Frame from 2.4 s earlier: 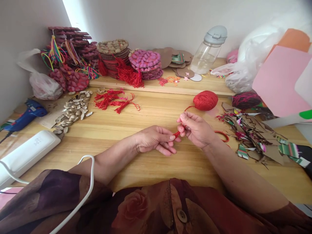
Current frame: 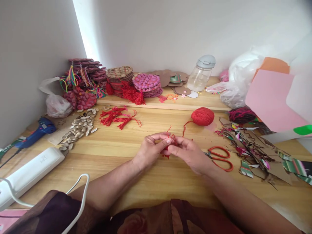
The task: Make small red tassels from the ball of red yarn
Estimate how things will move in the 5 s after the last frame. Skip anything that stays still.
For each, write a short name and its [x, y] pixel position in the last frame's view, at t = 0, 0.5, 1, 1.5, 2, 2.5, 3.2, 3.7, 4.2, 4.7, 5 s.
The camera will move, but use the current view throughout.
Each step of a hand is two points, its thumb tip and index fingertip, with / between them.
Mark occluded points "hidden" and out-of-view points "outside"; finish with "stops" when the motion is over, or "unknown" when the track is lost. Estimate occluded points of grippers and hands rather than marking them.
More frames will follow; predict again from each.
small red tassel: [168, 146] [165, 145] [165, 144] [169, 145] [171, 153] [175, 152] [174, 154] [171, 146] [168, 149] stops
left hand: [174, 140]/[172, 142] [168, 136]/[169, 138] [170, 137]/[168, 140] [174, 142]/[172, 145] [178, 148]/[175, 150] [178, 145]/[174, 146] [176, 145]/[175, 141] [173, 147]/[174, 147] [171, 140]/[163, 139] [174, 144]/[163, 142] [174, 143]/[164, 143]
right hand: [169, 143]/[166, 142] [162, 150]/[162, 157] [163, 150]/[162, 158] [169, 148]/[165, 145] [177, 136]/[175, 139] [181, 134]/[179, 135] [181, 134]/[179, 136] [174, 139]/[173, 142] [177, 140]/[175, 143] [172, 142]/[172, 144] [173, 143]/[174, 146]

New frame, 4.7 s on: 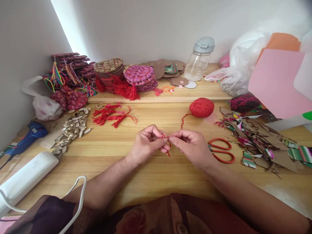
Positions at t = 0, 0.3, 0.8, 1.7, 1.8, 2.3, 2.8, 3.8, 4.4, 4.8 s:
small red tassel: [166, 146] [167, 147] [166, 145] [166, 145] [167, 146] [163, 143] [162, 145] [159, 144] [161, 150] [161, 152]
left hand: [170, 140]/[160, 139] [171, 140]/[160, 140] [168, 137]/[163, 138] [170, 139]/[164, 138] [170, 139]/[165, 138] [167, 132]/[161, 133] [160, 127]/[155, 128] [163, 128]/[159, 131] [170, 138]/[166, 140] [171, 141]/[167, 141]
right hand: [169, 139]/[169, 140] [170, 139]/[171, 142] [169, 137]/[168, 139] [169, 137]/[170, 139] [169, 136]/[171, 140] [169, 137]/[172, 141] [173, 133]/[174, 138] [172, 134]/[173, 138] [170, 136]/[171, 138] [170, 135]/[170, 137]

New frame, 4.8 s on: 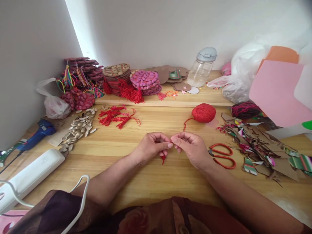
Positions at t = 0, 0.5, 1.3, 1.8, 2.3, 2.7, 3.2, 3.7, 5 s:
small red tassel: [164, 154] [164, 149] [165, 147] [165, 150] [164, 150] [164, 151] [163, 149] [166, 146] [160, 145]
left hand: [174, 144]/[169, 144] [170, 139]/[161, 138] [170, 137]/[164, 136] [172, 139]/[166, 136] [171, 138]/[165, 135] [172, 139]/[166, 137] [171, 138]/[165, 134] [172, 140]/[167, 138] [162, 132]/[160, 136]
right hand: [172, 138]/[173, 140] [173, 141]/[172, 139] [171, 140]/[171, 142] [174, 137]/[175, 140] [175, 136]/[176, 140] [175, 141]/[176, 142] [175, 139]/[175, 137] [169, 143]/[168, 144] [170, 142]/[170, 146]

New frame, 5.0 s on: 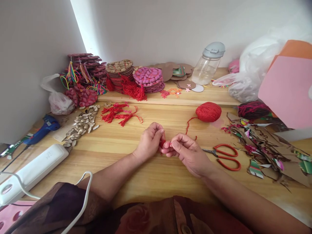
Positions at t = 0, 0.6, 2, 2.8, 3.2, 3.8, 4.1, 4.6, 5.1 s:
small red tassel: [162, 143] [168, 144] [167, 138] [115, 105] [118, 112] stops
loose strand of the red yarn ball: [188, 126] [188, 126] [188, 126] [185, 136] [185, 137] [188, 138] [192, 138] [184, 136] [181, 141]
left hand: [165, 130]/[163, 134] [173, 137]/[172, 137] [170, 141]/[174, 134] [115, 100]/[112, 97] [124, 108]/[124, 107] [177, 144]/[172, 147] [186, 154]/[187, 154] [180, 144]/[180, 140] [179, 149]/[175, 152]
right hand: [173, 141]/[173, 145] [173, 142]/[174, 143] [173, 142]/[172, 144] [183, 135]/[185, 139] [189, 131]/[188, 134] [197, 139]/[196, 139] [190, 140]/[191, 142] [186, 139]/[186, 141] [192, 136]/[185, 135]

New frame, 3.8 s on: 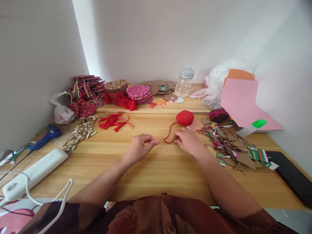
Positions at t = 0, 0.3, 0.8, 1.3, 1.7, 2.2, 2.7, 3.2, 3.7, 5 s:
loose strand of the red yarn ball: [168, 139] [166, 136] [162, 136] [160, 139] [158, 144] stops
left hand: [158, 142]/[155, 146] [164, 148]/[166, 150] [159, 142]/[161, 140] [158, 145]/[157, 149] [157, 143]/[157, 149] [155, 138]/[157, 148] [158, 144]/[158, 149] [156, 142]/[156, 148] [159, 147]/[158, 150] [157, 143]/[158, 148]
right hand: [176, 139]/[175, 140] [166, 138]/[168, 140] [163, 137]/[164, 139] [166, 135]/[162, 134] [160, 145]/[158, 144] [163, 141]/[159, 141] [162, 144]/[156, 142] [162, 143]/[160, 144] stops

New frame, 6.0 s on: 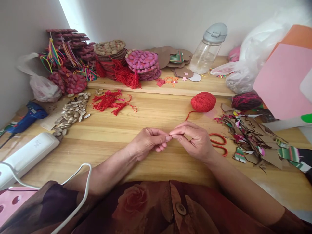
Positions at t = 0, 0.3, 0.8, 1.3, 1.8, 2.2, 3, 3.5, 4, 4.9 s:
loose strand of the red yarn ball: [171, 136] [171, 129] [168, 132] [167, 133] [166, 131] [165, 134] [175, 137] [163, 125] [167, 133] [162, 123]
left hand: [173, 138]/[170, 140] [167, 130]/[168, 132] [160, 111]/[161, 113] [158, 112]/[160, 115] [164, 117]/[164, 118] [161, 115]/[162, 116] [176, 139]/[175, 141] [158, 112]/[160, 116] [171, 125]/[170, 126] [155, 111]/[157, 114]
right hand: [175, 135]/[171, 135] [176, 130]/[172, 131] [171, 138]/[167, 139] [170, 137]/[170, 141] [173, 138]/[171, 140] [173, 141]/[172, 146] [181, 132]/[177, 135] [173, 134]/[171, 136] [175, 138]/[171, 141] [170, 138]/[171, 143]

